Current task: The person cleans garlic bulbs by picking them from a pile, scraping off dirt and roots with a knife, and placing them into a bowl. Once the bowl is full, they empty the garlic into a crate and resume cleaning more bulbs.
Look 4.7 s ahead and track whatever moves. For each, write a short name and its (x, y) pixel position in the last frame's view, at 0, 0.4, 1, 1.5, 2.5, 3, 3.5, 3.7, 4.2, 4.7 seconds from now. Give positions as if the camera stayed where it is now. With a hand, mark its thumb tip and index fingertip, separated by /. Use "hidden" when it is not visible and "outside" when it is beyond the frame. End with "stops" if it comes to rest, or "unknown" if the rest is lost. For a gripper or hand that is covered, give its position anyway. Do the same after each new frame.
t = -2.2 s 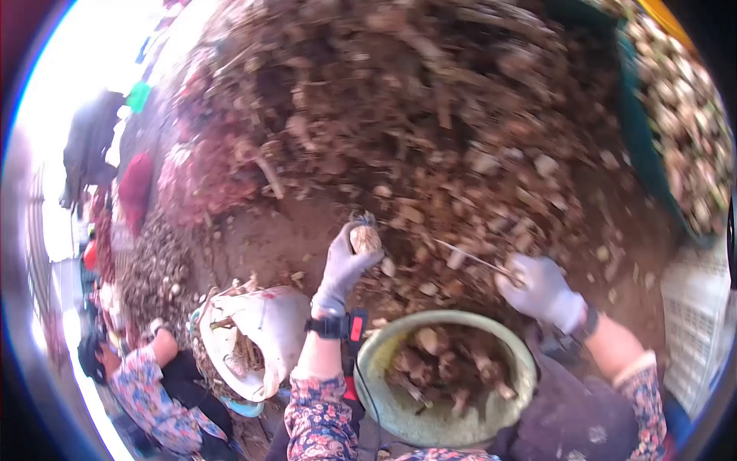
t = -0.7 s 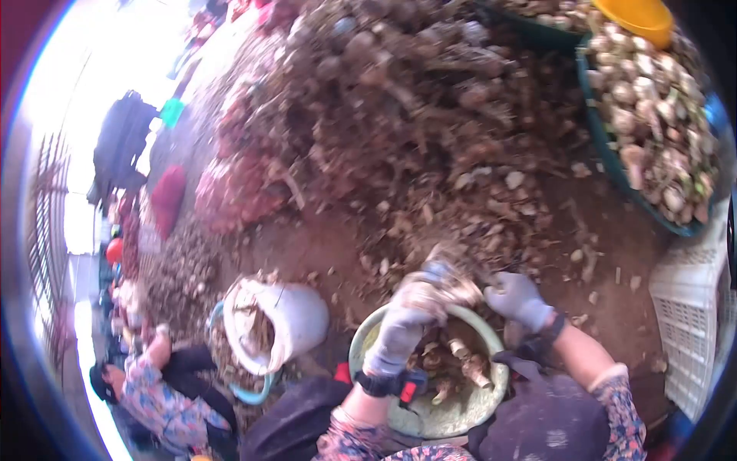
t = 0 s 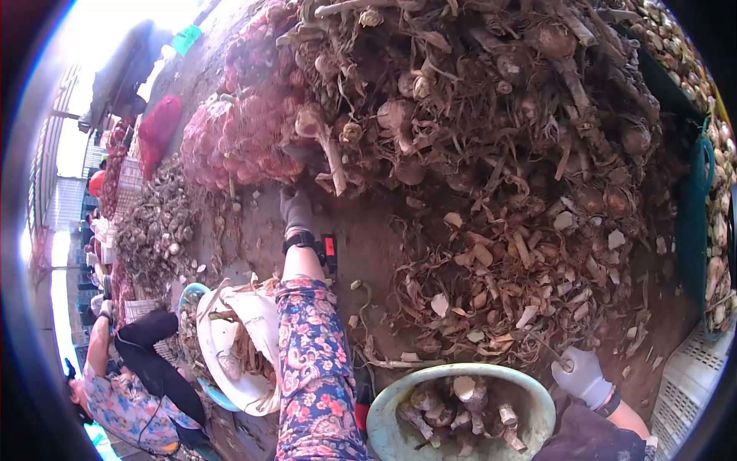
broad-bladed knife: (549, 350) (559, 337) (620, 312) (659, 322) (633, 343) (590, 347) (593, 345) (595, 448) (628, 319) (600, 405)
garlic bulb: hidden (420, 287) (592, 382) (603, 376) outside hidden hidden hidden hidden hidden
garlic bulb: hidden hidden hidden hidden hidden hidden (478, 336) (506, 343) (572, 355) (543, 345)
left hand: (303, 183)/(298, 179) (403, 266)/(419, 268) (596, 381)/(605, 370) (611, 394)/(605, 353) outside/(561, 445) (432, 160)/(404, 157) (524, 333)/(526, 326) (545, 370)/(539, 360) (609, 409)/(602, 362) (592, 401)/(597, 368)
right hand: (556, 365)/(565, 364) (566, 362)/(575, 361) (610, 352)/(601, 347) (645, 365)/(639, 363) (632, 353)/(634, 355) (594, 371)/(595, 372) (599, 372)/(600, 370) (618, 433)/(631, 410) (614, 348)/(598, 345) (613, 412)/(625, 399)

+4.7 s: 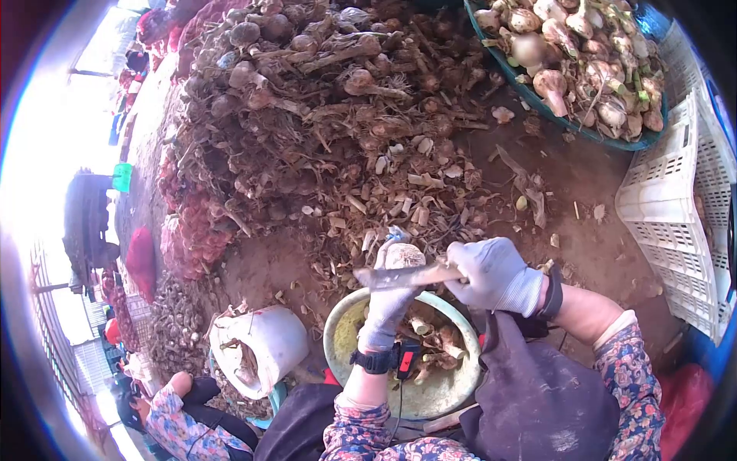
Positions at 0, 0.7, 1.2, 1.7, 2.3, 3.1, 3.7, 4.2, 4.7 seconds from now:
broad-bladed knife: (409, 277) (477, 219) (451, 249) (361, 263) (372, 303) (447, 214) (416, 191) (446, 238) (433, 245)
garlic bulb: (403, 258) (416, 330) (428, 364) hidden hidden hidden hidden hidden hidden
garlic bulb: hidden hidden (223, 208) (330, 273) (376, 276) (390, 293) (355, 276) (419, 334) (419, 334)
left hand: (427, 278)/(415, 250) (384, 331)/(379, 294) (229, 204)/(231, 207) (330, 282)/(319, 254) (386, 300)/(377, 274) (404, 317)/(389, 268) (333, 274)/(342, 266) (335, 288)/(325, 265) (274, 221)/(273, 224)
right hand: (447, 279)/(459, 262) (476, 229)/(490, 226) (452, 257)/(464, 254) (386, 268)/(399, 261) (414, 301)/(420, 277) (470, 224)/(480, 227) (426, 219)/(440, 223) (457, 257)/(467, 256) (441, 261)/(454, 262)

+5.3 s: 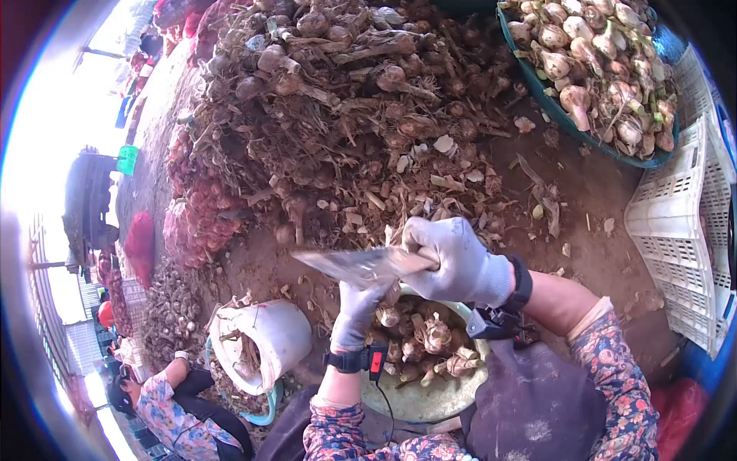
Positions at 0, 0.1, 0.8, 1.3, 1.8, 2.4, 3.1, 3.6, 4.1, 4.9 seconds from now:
broad-bladed knife: (366, 265) (420, 235) (431, 235) (418, 286) (425, 286) (439, 235) (444, 233) (380, 288) (457, 210) (452, 226)
garlic bulb: (362, 275) (384, 291) (423, 264) (417, 264) (412, 277) (410, 305) hidden hidden hidden hidden
garlic bulb: hidden hidden hidden hidden hidden hidden (313, 218) (375, 268) (397, 277) (362, 276)
left hand: (387, 279)/(386, 266) (393, 290)/(388, 269) (423, 266)/(410, 238) (445, 283)/(402, 245) (436, 289)/(409, 261) (431, 324)/(411, 283) (321, 226)/(315, 214) (394, 286)/(385, 270) (426, 284)/(405, 261) (363, 283)/(368, 265)
right hand: (402, 266)/(407, 253) (438, 254)/(446, 245) (457, 259)/(465, 259) (456, 289)/(467, 269) (446, 284)/(458, 264) (461, 244)/(469, 241) (458, 248)/(469, 247) (417, 283)/(426, 266) (477, 227)/(485, 229) (465, 249)/(472, 251)

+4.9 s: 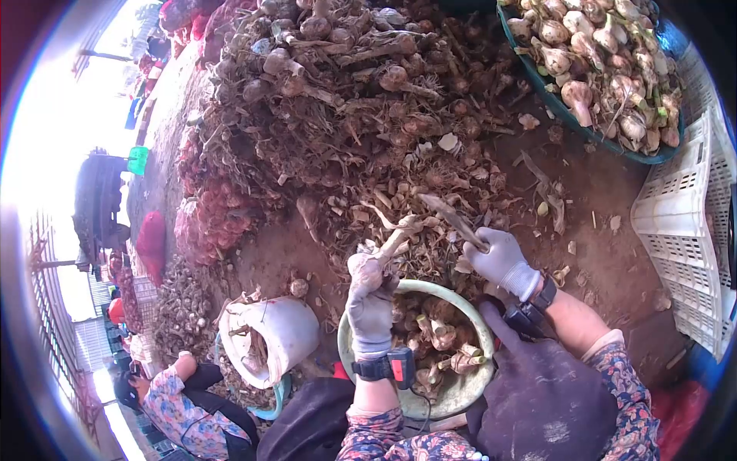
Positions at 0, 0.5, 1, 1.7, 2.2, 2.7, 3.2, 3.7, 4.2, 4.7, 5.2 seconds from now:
broad-bladed knife: (455, 222) (456, 238) (451, 236) (399, 279) (459, 228) (442, 240) (447, 249) (392, 260) (405, 282) (479, 185) (434, 209)
garlic bulb: (366, 272) (409, 324) (382, 354) hidden hidden hidden hidden hidden hidden hidden hidden
garlic bulb: (307, 206) (307, 206) (313, 199) (391, 265) (377, 271) (390, 302) (393, 351) hidden hidden hidden hidden
garlic bulb: (299, 287) (299, 287) (299, 287) (299, 287) (299, 287) (299, 287) (307, 272) (383, 262) (403, 261) (413, 277) (406, 264)
left hand: (366, 278)/(370, 261) (389, 343)/(409, 304) (324, 199)/(315, 193) (399, 284)/(401, 271) (388, 271)/(385, 260) (394, 300)/(390, 270) (311, 279)/(299, 268) (392, 272)/(393, 251) (431, 276)/(407, 246) (435, 282)/(417, 254) (385, 245)/(405, 245)
right hand: (467, 246)/(475, 248) (475, 265)/(483, 266) (462, 252)/(473, 253) (427, 277)/(437, 258) (472, 250)/(479, 253) (463, 257)/(473, 256) (458, 266)/(468, 265) (424, 269)/(437, 261) (440, 282)/(451, 261) (503, 206)/(511, 211) (453, 230)/(463, 229)

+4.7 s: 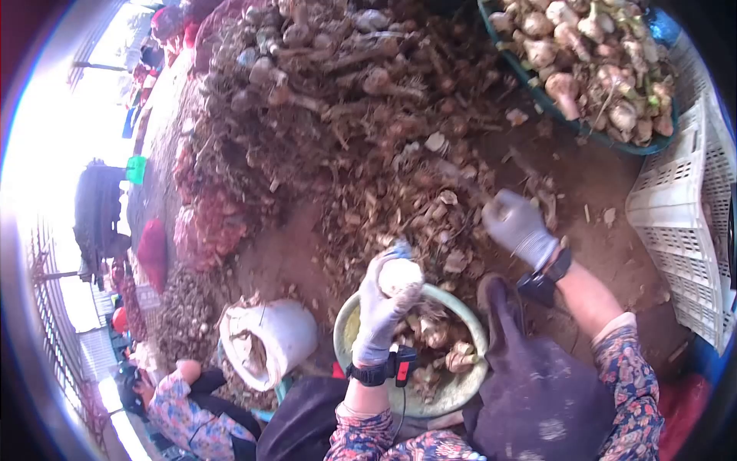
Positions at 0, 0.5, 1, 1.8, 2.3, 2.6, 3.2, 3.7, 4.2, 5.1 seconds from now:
broad-bladed knife: (464, 184) (416, 211) (469, 243) (434, 227) (410, 228) (415, 211) (412, 266) (455, 215) (448, 246) (504, 212)
garlic bulb: (400, 278) (395, 265) (438, 357) hidden hidden hidden hidden hidden hidden hidden
garlic bulb: hidden hidden hidden (352, 256) (393, 238) (392, 236) (404, 249) (372, 248) (375, 264) hidden
left hand: (418, 283)/(401, 255) (372, 247)/(391, 246) (341, 237)/(334, 237) (338, 249)/(355, 240) (401, 246)/(399, 223) (410, 255)/(382, 216) (434, 267)/(411, 247) (382, 250)/(390, 247) (354, 271)/(370, 262) (456, 232)/(435, 199)
right hand: (489, 204)/(498, 209) (435, 231)/(446, 229) (482, 262)/(493, 260) (448, 247)/(459, 250) (421, 254)/(433, 249) (442, 233)/(453, 229) (443, 260)/(448, 245) (470, 237)/(479, 240) (457, 263)/(465, 263) (504, 238)/(510, 242)

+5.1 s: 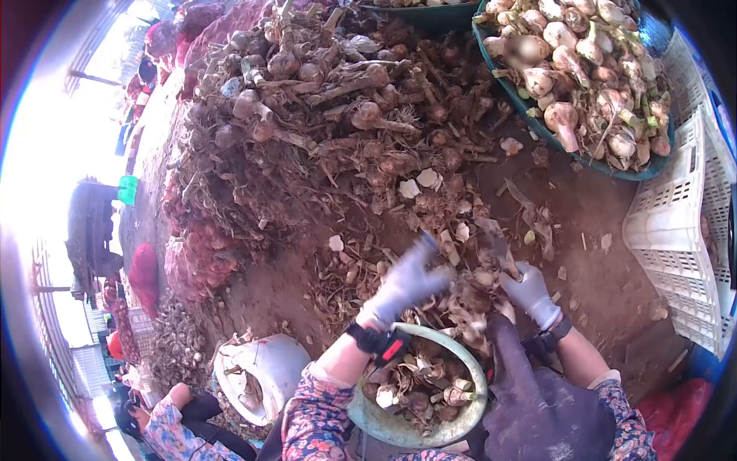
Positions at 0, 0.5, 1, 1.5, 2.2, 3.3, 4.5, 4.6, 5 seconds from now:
broad-bladed knife: (500, 249) (491, 247) (426, 269) (436, 262) (423, 307) (448, 270) (501, 225) (448, 273) (470, 289)
garlic bulb: hidden (384, 256) (387, 296) (410, 277) (409, 295) hidden hidden hidden hidden
small garlic bulb: hidden hidden hidden hidden hidden (420, 259) (416, 299) (412, 304) (413, 293)
left hand: (451, 275)/(429, 239) (367, 256)/(384, 252) (389, 302)/(394, 284) (421, 289)/(406, 261) (440, 311)/(417, 286) (446, 276)/(424, 242) (406, 293)/(409, 293) (397, 290)/(402, 272) (432, 303)/(417, 280)
right hand: (501, 277)/(506, 278) (496, 275)/(501, 277) (443, 284)/(451, 275) (456, 289)/(465, 285) (452, 307)/(457, 290) (471, 283)/(482, 273) (481, 255)/(488, 259) (465, 286)/(475, 285) (470, 297)/(479, 293)

